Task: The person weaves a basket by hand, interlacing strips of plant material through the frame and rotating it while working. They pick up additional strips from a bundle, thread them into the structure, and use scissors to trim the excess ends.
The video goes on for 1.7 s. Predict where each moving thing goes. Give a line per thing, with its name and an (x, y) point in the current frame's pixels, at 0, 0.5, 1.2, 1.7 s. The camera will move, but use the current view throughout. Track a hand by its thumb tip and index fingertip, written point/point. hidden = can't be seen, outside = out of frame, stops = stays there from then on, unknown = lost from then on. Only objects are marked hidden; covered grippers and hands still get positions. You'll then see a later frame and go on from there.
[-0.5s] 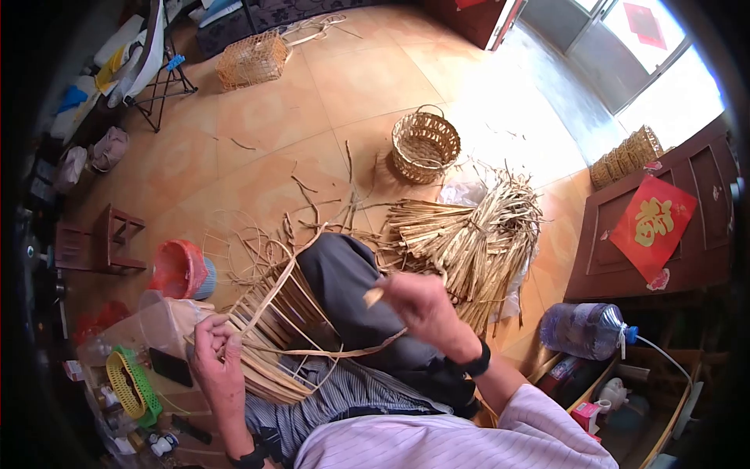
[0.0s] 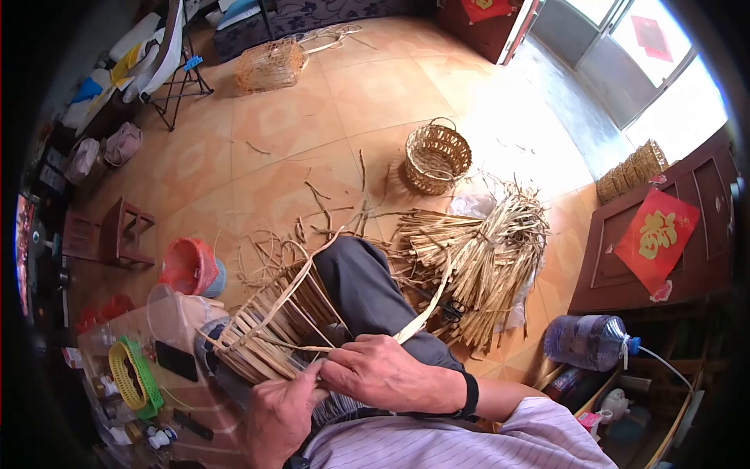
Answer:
long flat pale plant strip: (410, 328) (365, 391) (364, 376) (365, 404)
left hand: (326, 391)/(318, 370) (324, 420)/(319, 416) (274, 419)/(274, 418) (346, 415)/(333, 415)
right hand: (334, 387)/(338, 375) (372, 393)/(380, 380) (450, 334)/(451, 327) (380, 408)/(370, 387)

